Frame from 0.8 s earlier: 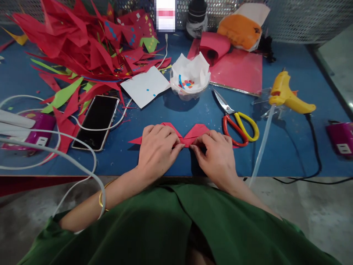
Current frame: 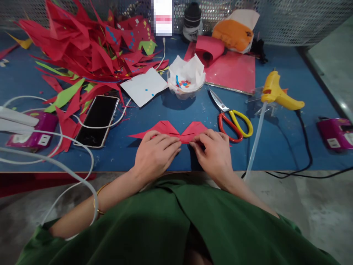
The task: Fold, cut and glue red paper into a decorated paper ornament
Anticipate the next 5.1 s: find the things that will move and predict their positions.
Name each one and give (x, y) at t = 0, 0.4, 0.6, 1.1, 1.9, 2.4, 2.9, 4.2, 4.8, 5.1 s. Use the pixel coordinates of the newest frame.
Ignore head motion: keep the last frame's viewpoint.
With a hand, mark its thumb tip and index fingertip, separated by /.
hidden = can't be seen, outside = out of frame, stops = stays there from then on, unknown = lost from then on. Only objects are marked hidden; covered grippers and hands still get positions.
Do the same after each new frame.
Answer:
left hand: (181, 149)/(184, 145) (180, 141)/(177, 143) (180, 141)/(177, 145) (179, 140)/(176, 144) (180, 138)/(175, 142) (191, 157)/(189, 145) (196, 162)/(193, 143) (197, 165)/(197, 141) (196, 163)/(193, 145) (195, 164)/(192, 143)
right hand: (193, 140)/(193, 144) (192, 142)/(192, 144) (192, 143)/(191, 145) (191, 142)/(191, 145) (192, 140)/(195, 143) (196, 140)/(198, 143) (205, 140)/(206, 144) (236, 139)/(233, 146) (189, 169)/(192, 145) (198, 164)/(207, 143)

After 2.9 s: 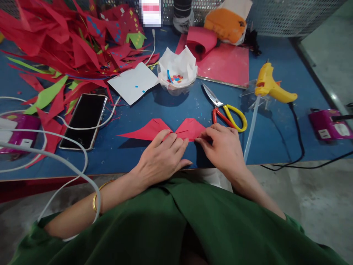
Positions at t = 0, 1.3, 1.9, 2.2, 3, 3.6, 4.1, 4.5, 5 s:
left hand: (190, 160)/(187, 140) (192, 162)/(191, 139) (190, 161)/(187, 142) (189, 162)/(186, 141) (163, 139)/(162, 141) (163, 137)/(159, 142) (146, 137)/(141, 142) (127, 136)/(122, 142) (167, 164)/(170, 147)
right hand: (199, 136)/(201, 141) (230, 135)/(227, 141) (183, 168)/(186, 143) (193, 162)/(201, 140) (173, 163)/(174, 143) (167, 167)/(169, 141) (166, 167)/(169, 140) (167, 166)/(169, 141) (171, 163)/(170, 142)

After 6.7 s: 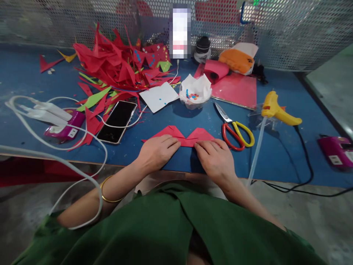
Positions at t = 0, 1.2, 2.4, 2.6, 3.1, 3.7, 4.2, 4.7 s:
left hand: (178, 147)/(179, 145) (183, 140)/(177, 143) (192, 161)/(187, 144) (193, 161)/(188, 143) (195, 166)/(192, 144) (197, 166)/(194, 142) (196, 165)/(194, 142) (190, 160)/(191, 146)
right hand: (198, 148)/(194, 145) (190, 141)/(190, 143) (199, 140)/(199, 145) (199, 140)/(199, 143) (208, 141)/(209, 145) (219, 143)/(219, 145) (226, 144)/(227, 146) (191, 160)/(190, 143)

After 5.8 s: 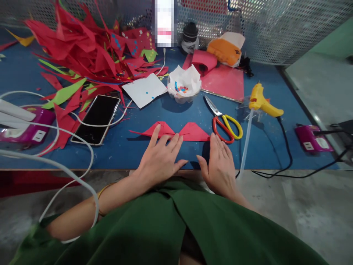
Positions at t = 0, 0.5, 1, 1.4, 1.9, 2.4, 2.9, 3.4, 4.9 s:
left hand: (187, 159)/(184, 137) (167, 138)/(167, 138) (160, 134)/(157, 139) (141, 133)/(137, 139) (171, 161)/(173, 142) (148, 155)/(147, 136) (164, 147)/(167, 143) (166, 140)/(166, 141) (169, 134)/(165, 137)
right hand: (198, 155)/(212, 133) (173, 156)/(174, 139) (170, 158)/(171, 140) (168, 159)/(170, 139) (172, 156)/(171, 142) (174, 155)/(170, 139) (181, 154)/(174, 144) (183, 141)/(182, 142) (183, 135)/(182, 138)

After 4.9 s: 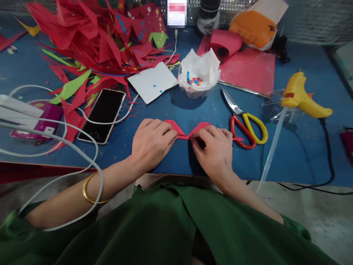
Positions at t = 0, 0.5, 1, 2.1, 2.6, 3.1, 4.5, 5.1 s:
left hand: (177, 135)/(173, 137) (176, 147)/(176, 138) (184, 163)/(178, 139) (193, 140)/(189, 143) (192, 138)/(188, 141) (199, 149)/(199, 141) (202, 166)/(201, 143) (200, 164)/(200, 144)
right hand: (194, 136)/(192, 139) (195, 146)/(190, 139) (193, 154)/(191, 139) (203, 139)/(203, 144) (200, 138)/(204, 143) (203, 138)/(205, 140) (255, 136)/(251, 140) (210, 163)/(220, 141)

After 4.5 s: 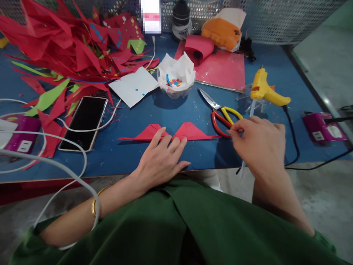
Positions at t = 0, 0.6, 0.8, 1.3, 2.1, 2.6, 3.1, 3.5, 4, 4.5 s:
left hand: (189, 162)/(186, 140) (186, 160)/(185, 141) (187, 161)/(184, 142) (162, 141)/(163, 142) (156, 138)/(152, 144) (141, 137)/(137, 143) (154, 156)/(162, 145) (165, 161)/(167, 144) (141, 159)/(137, 141) (162, 145)/(166, 139)
right hand: (231, 127)/(230, 132) (195, 157)/(202, 135) (200, 152)/(213, 130) (173, 158)/(172, 141) (169, 160)/(167, 141) (168, 160)/(168, 141) (169, 160)/(167, 141) (171, 158)/(168, 141) (171, 158)/(167, 141) (253, 114)/(256, 97)

